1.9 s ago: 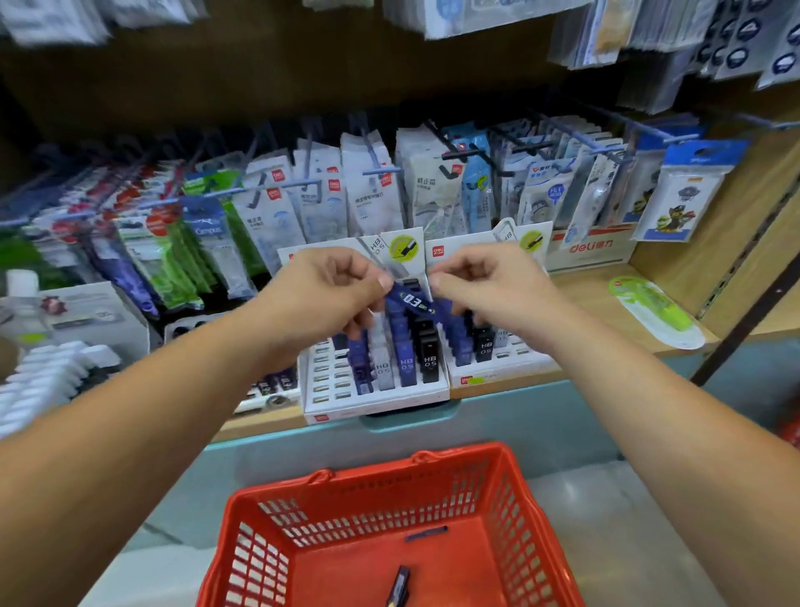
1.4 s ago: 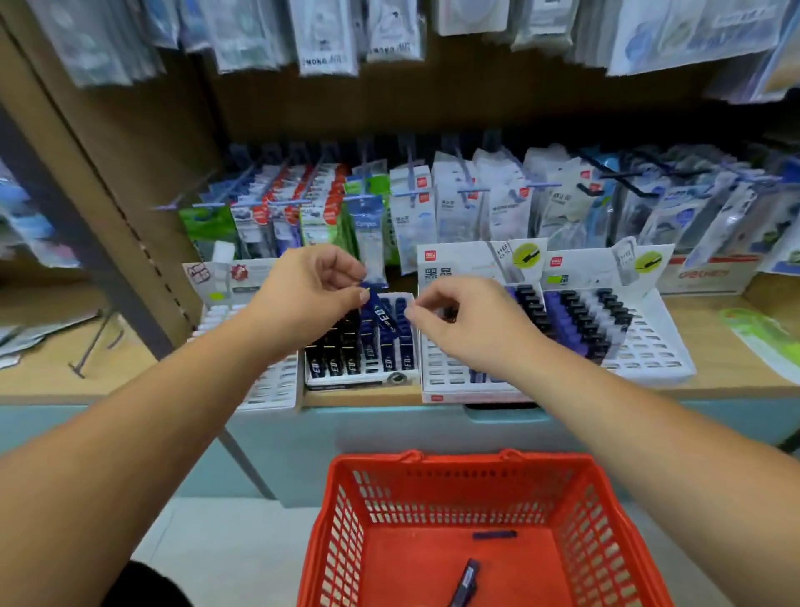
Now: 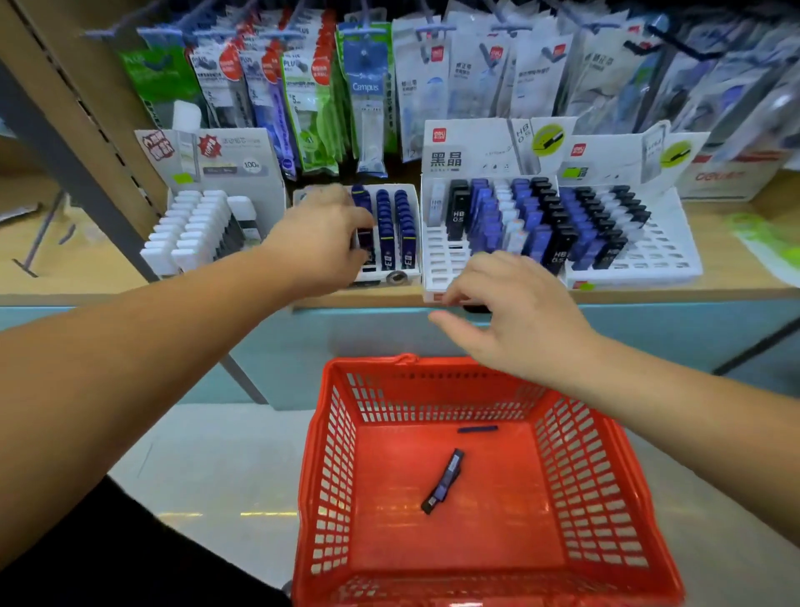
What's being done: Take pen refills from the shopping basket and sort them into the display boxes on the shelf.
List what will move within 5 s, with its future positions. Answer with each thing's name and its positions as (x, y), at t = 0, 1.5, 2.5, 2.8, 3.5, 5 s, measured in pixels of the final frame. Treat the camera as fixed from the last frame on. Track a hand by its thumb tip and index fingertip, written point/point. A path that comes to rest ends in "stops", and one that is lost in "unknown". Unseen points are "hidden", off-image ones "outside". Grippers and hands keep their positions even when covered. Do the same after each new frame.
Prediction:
dark blue refill case: (478, 429) (478, 455) (472, 337) (419, 269) (356, 240) (365, 249)
black HB refill case: (435, 496) (427, 496) (369, 371) hidden hidden (323, 237)
purple refill case: (446, 482) (434, 465) (400, 326) (360, 275) (299, 212) (304, 232)
purple refill case: (452, 468) (433, 448) (404, 307) (366, 253) (297, 181) (310, 206)
left hand: (358, 250)/(370, 220) (441, 469)/(436, 475) (408, 345)/(413, 341) (387, 304)/(360, 300) (330, 208)/(332, 218) (323, 242)/(338, 244)
right hand: (436, 311)/(453, 306) (474, 458)/(483, 450) (447, 288)/(415, 314) (426, 228)/(401, 251) (360, 225)/(348, 237) (356, 244)/(358, 237)

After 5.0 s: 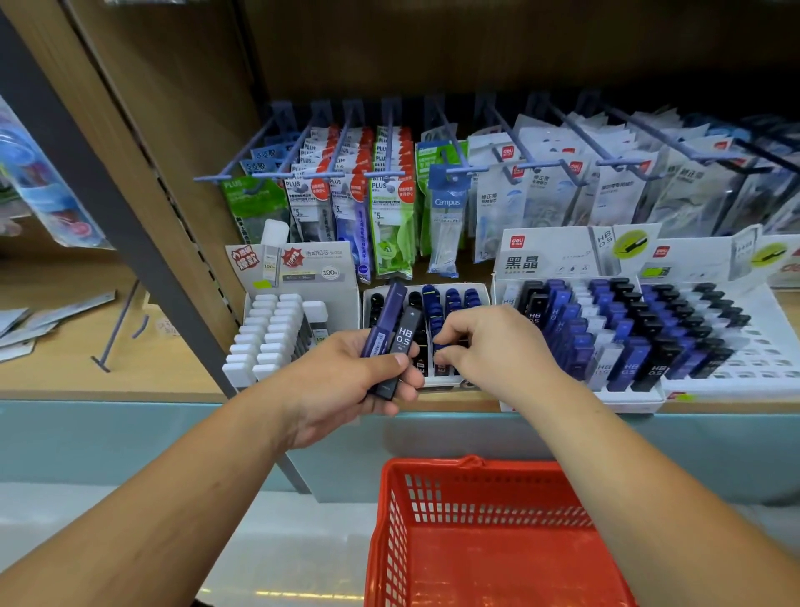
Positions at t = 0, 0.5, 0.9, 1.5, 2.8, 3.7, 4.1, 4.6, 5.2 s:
black HB refill case: (400, 345) (470, 337) (587, 294) (539, 315) (553, 330) hidden hidden hidden hidden
purple refill case: (381, 342) (445, 334) (466, 337) (495, 341) (531, 310) (555, 367) stops
purple refill case: (389, 315) (459, 308) (510, 294) (513, 302) (498, 297) (555, 329) (556, 334) (559, 341) (611, 320)
left hand: (405, 357)/(418, 355) (474, 347)/(487, 354) (520, 314)/(510, 334) (512, 324)/(512, 342) (518, 302)/(519, 315) (555, 352)/(559, 337) (554, 363)/(551, 354) (551, 329)/(579, 350) (554, 314)/(557, 312)
right hand: (433, 351)/(435, 344) (489, 314)/(488, 300) (596, 281)/(600, 268) (542, 311)/(541, 301) (565, 321)/(569, 314) (567, 350)/(567, 311) (569, 347)/(572, 311) (568, 321)/(552, 307) (610, 309)/(613, 310)

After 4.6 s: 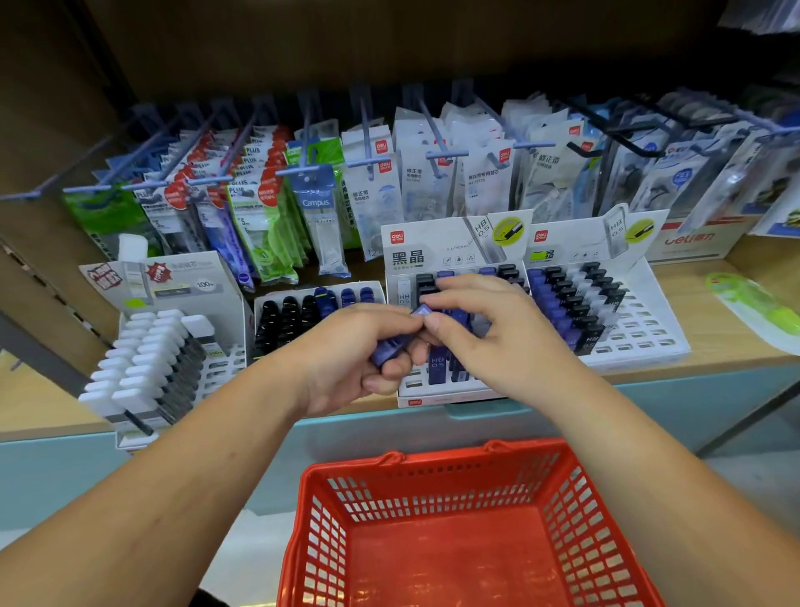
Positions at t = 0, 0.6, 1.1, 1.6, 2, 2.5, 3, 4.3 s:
purple refill case: (399, 339) (452, 313) (591, 301) (665, 295) (672, 317) (657, 332) (652, 338) (621, 350)
left hand: (418, 324)/(440, 343) (423, 309)/(425, 306) (545, 294)/(559, 275) (624, 289)/(630, 283) (626, 307)/(627, 298) (616, 317)/(621, 312) (618, 335)/(621, 319) (396, 378)/(385, 327)
right hand: (427, 315)/(420, 302) (474, 299)/(475, 299) (642, 341)/(644, 328) (632, 348)/(654, 330) (632, 347)/(657, 326) (628, 348)/(654, 327) (619, 353)/(645, 327) (449, 370)/(465, 297)

